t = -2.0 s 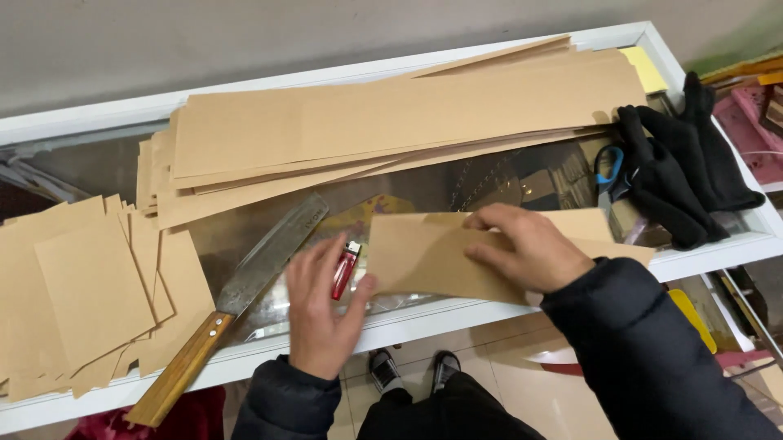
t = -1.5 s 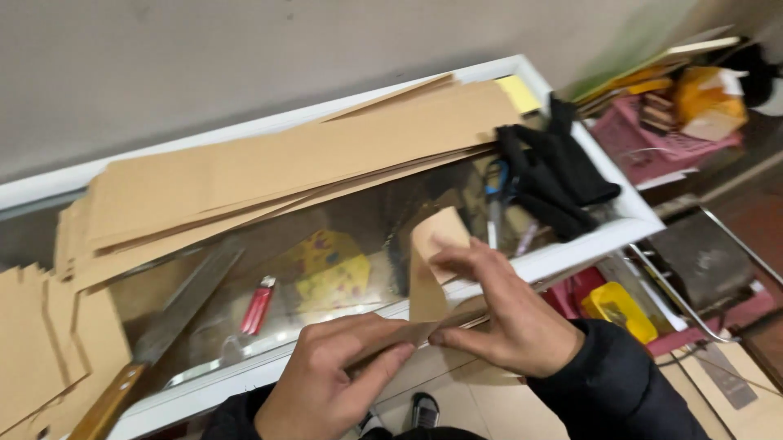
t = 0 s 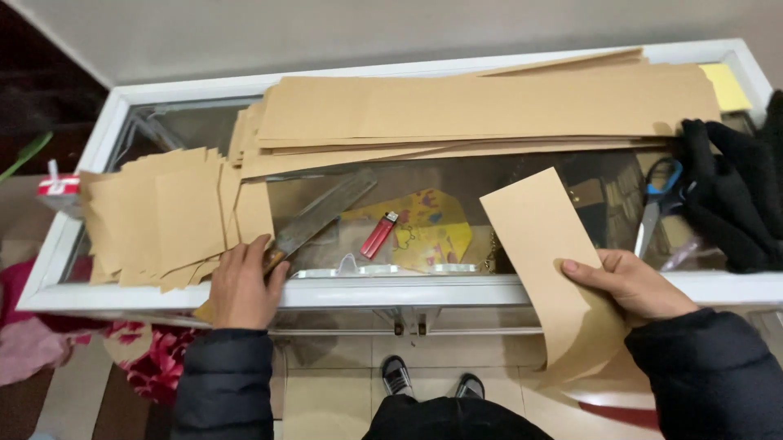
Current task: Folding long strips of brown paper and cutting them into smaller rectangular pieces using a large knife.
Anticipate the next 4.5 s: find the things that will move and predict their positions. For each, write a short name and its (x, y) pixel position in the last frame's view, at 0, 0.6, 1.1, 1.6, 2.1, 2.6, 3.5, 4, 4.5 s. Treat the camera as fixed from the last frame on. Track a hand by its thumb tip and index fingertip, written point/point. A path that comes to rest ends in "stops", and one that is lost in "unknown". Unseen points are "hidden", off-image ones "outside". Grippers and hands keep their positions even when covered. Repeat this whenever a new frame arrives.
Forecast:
large knife with wooden handle: (289, 242) (404, 258) (394, 243) (388, 244) (391, 244) (393, 245) (394, 246) (453, 237) (456, 247)
brown paper strip: (560, 275) (591, 285) (587, 290) (579, 284) (582, 283) (586, 283) (581, 282) (532, 280) (543, 284)
left hand: (282, 264)/(267, 238) (388, 282)/(378, 246) (381, 269)/(368, 237) (376, 269)/(362, 239) (380, 271)/(366, 241) (383, 273)/(369, 241) (383, 272)/(369, 238) (440, 257)/(428, 229) (434, 271)/(429, 238)
right hand: (567, 268)/(558, 281) (601, 274)/(582, 288) (598, 272)/(585, 288) (590, 269)/(579, 282) (594, 270)/(581, 283) (598, 271)/(584, 280) (594, 270)/(583, 282) (532, 277)/(539, 288) (552, 288)/(561, 299)

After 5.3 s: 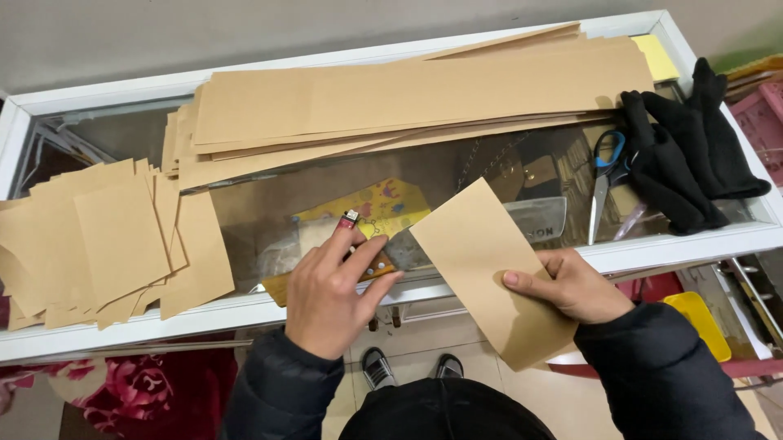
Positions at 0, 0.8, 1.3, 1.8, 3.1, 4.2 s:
large knife with wooden handle: (406, 251) (401, 248) (363, 248) (305, 221) (228, 217) (228, 217)
brown paper strip: (494, 273) (489, 270) (506, 277) (508, 292) (472, 191) (408, 216)
brown paper strip: hidden hidden hidden hidden (408, 177) (521, 184)
left hand: (400, 272)/(382, 240) (393, 270)/(382, 239) (348, 280)/(337, 245) (303, 254)/(276, 225) (317, 257)/(312, 235) (349, 214)/(341, 168)
right hand: (505, 276)/(505, 291) (495, 277)/(506, 286) (508, 282)/(523, 292) (521, 301)/(520, 311) (476, 166)/(499, 179) (471, 211)/(471, 219)

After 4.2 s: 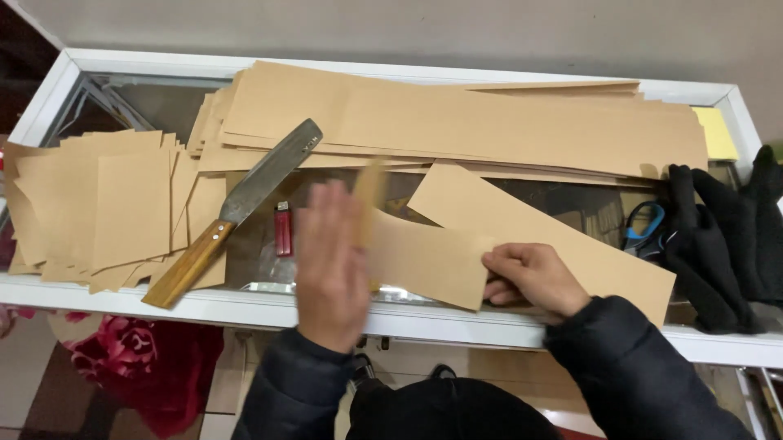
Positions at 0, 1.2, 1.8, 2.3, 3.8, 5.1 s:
red lighter: (283, 230) (283, 230) (283, 230) (283, 230) (322, 238) (349, 273)
left hand: (353, 245)/(355, 197) (373, 270)/(375, 232) (371, 268)/(379, 236) (371, 268)/(379, 237) (332, 257)/(322, 231) (341, 285)/(350, 270)
right hand: (484, 259)/(483, 267) (469, 264)/(475, 275) (475, 268)/(478, 278) (474, 268)/(478, 278) (368, 265)/(374, 244) (374, 255)/(376, 244)

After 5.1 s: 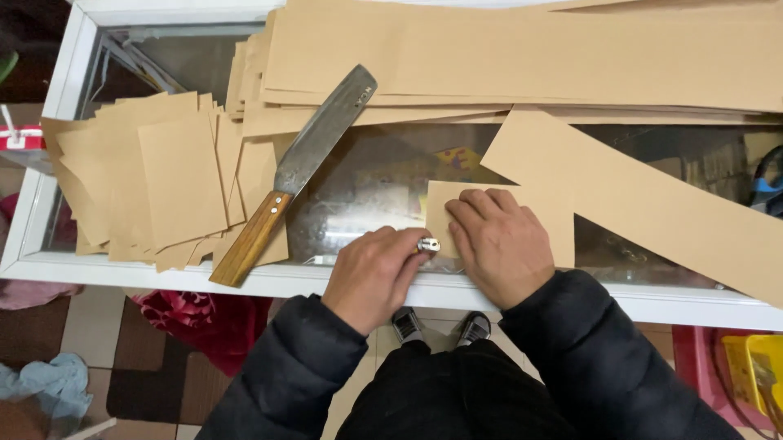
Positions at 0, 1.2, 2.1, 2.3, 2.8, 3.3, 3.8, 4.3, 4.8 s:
red lighter: (426, 246) (394, 244) (357, 236) stops
brown paper strip: (502, 226) (473, 221) (461, 217) (461, 216) (466, 218) (472, 220) (475, 216) (493, 250) (546, 225)
left hand: (421, 260)/(429, 243) (399, 259)/(399, 218) (443, 218)/(423, 179) (446, 203)/(417, 173) (455, 180)/(417, 176) (461, 183)/(418, 181) (470, 199)/(433, 168) (470, 251)/(465, 154) (296, 220)/(251, 186)
right hand: (452, 225)/(451, 210) (470, 238)/(460, 205) (472, 248)/(482, 195) (474, 248)/(481, 197) (469, 250)/(481, 201) (474, 253)/(485, 203) (473, 254)/(487, 202) (511, 280)/(494, 261) (548, 232)/(526, 229)

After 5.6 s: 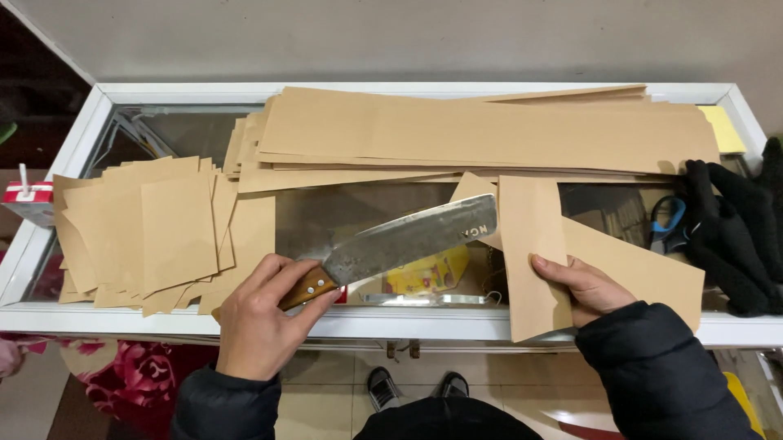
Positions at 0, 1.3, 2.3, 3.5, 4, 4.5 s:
large knife with wooden handle: (352, 260) (401, 254) (378, 271) (360, 298) (281, 244) (285, 232)
brown paper strip: (533, 257) (480, 283) (508, 278) (459, 327) (446, 280) (367, 260)
left hand: (335, 291)/(320, 266) (382, 289)/(370, 260) (362, 303)/(342, 269) (341, 333)/(321, 293) (279, 275)/(252, 255) (321, 304)/(300, 258)
right hand: (535, 259)/(518, 258) (460, 294)/(471, 300) (511, 282)/(513, 293) (462, 340)/(463, 346) (453, 272)/(444, 279) (377, 264)/(362, 270)

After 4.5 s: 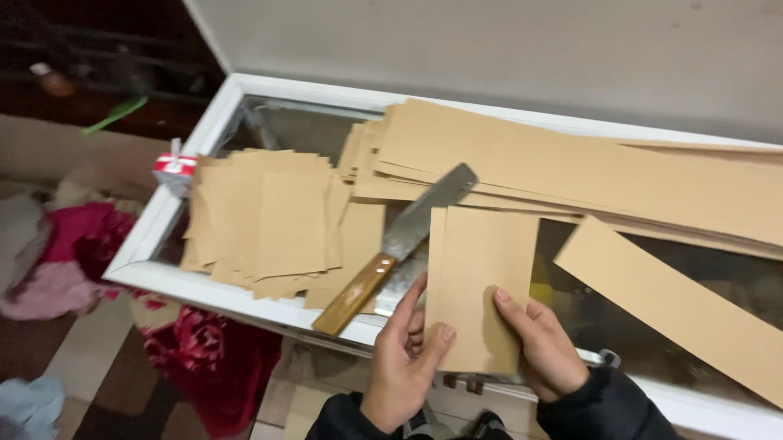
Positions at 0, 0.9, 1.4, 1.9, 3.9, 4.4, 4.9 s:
brown paper strip: (480, 288) (285, 214) stops
brown paper strip: (691, 312) (655, 286) (715, 306) (736, 313) outside outside outside
left hand: (449, 328)/(424, 274) (340, 272)/(324, 242) (587, 354)/(573, 316) (612, 365)/(591, 326) outside outside outside
right hand: (497, 296)/(474, 298) (634, 298)/(662, 262) (626, 297)/(653, 249) (629, 304)/(653, 251) unknown

